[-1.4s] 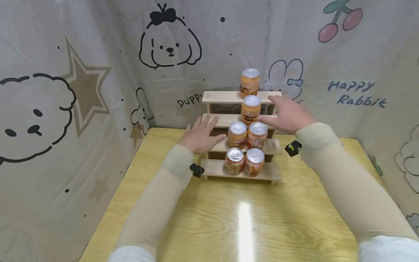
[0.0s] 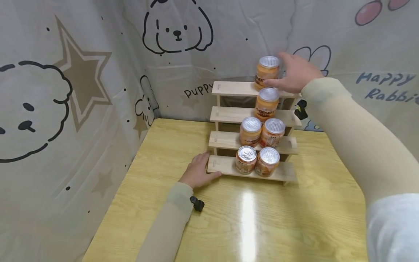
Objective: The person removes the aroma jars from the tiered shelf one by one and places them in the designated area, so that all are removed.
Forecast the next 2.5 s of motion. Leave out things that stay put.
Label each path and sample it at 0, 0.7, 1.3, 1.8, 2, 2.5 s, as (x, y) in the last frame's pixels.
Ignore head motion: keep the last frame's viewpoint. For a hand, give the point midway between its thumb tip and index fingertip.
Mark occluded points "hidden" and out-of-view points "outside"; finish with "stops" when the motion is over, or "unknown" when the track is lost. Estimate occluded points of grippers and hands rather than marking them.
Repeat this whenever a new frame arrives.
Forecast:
orange jar with silver lid: (267, 71) (265, 71) (265, 71) (269, 66) (276, 60) (310, 59)
right hand: (270, 67) (262, 69) (261, 69) (265, 63) (272, 57) (302, 55)

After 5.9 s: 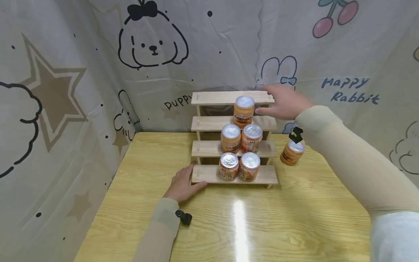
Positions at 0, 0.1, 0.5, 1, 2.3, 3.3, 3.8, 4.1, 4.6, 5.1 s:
orange jar with silver lid: (244, 111) (244, 111) (244, 110) (242, 112) (277, 93) (320, 129) (317, 146) (313, 152) (310, 155) (307, 159)
right hand: (256, 101) (251, 101) (241, 104) (236, 108) (270, 88) (313, 124) (311, 142) (307, 149) (305, 153) (304, 146)

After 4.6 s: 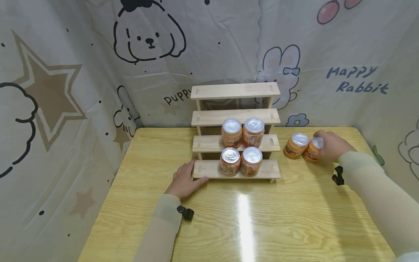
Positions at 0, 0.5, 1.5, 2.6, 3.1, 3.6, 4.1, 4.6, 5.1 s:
orange-red patterned jar with silver lid: (253, 132) (253, 132) (253, 132) (252, 133) (254, 132) (279, 129) (297, 139) (296, 150) (295, 158)
right hand: (308, 146) (308, 139) (260, 120) (246, 130) (248, 129) (271, 125) (288, 133) (290, 147) (290, 154)

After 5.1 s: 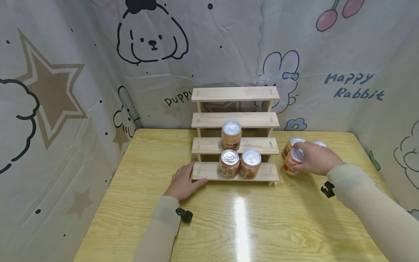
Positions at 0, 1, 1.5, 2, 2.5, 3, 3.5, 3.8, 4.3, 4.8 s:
orange jar with silver lid: (231, 135) (231, 135) (231, 135) (231, 135) (231, 135) (231, 135) (231, 135) (231, 135) (234, 132) (254, 124)
right hand: (288, 157) (290, 162) (288, 157) (275, 138) (240, 129) (226, 133) (225, 134) (225, 134) (227, 129) (247, 121)

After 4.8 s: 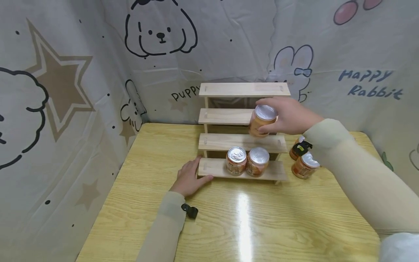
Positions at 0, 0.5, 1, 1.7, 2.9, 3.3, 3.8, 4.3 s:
orange jar with silver lid: (263, 121) (294, 123) (321, 130) (341, 149) (334, 166) (331, 169) (330, 170) (336, 168)
right hand: (255, 118) (285, 118) (312, 124) (331, 144) (324, 161) (321, 165) (320, 166) (324, 157)

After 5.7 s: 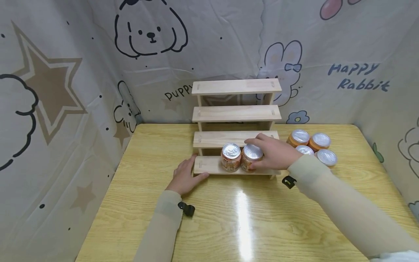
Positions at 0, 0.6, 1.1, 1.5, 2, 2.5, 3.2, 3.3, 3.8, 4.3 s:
orange-red patterned jar with silver lid: (251, 158) (252, 158) (263, 156) (281, 156) (297, 166) (304, 174) (305, 177) stops
right hand: (245, 154) (246, 155) (258, 152) (274, 154) (288, 165) (296, 171) (298, 173) (297, 173) (297, 172) (291, 159)

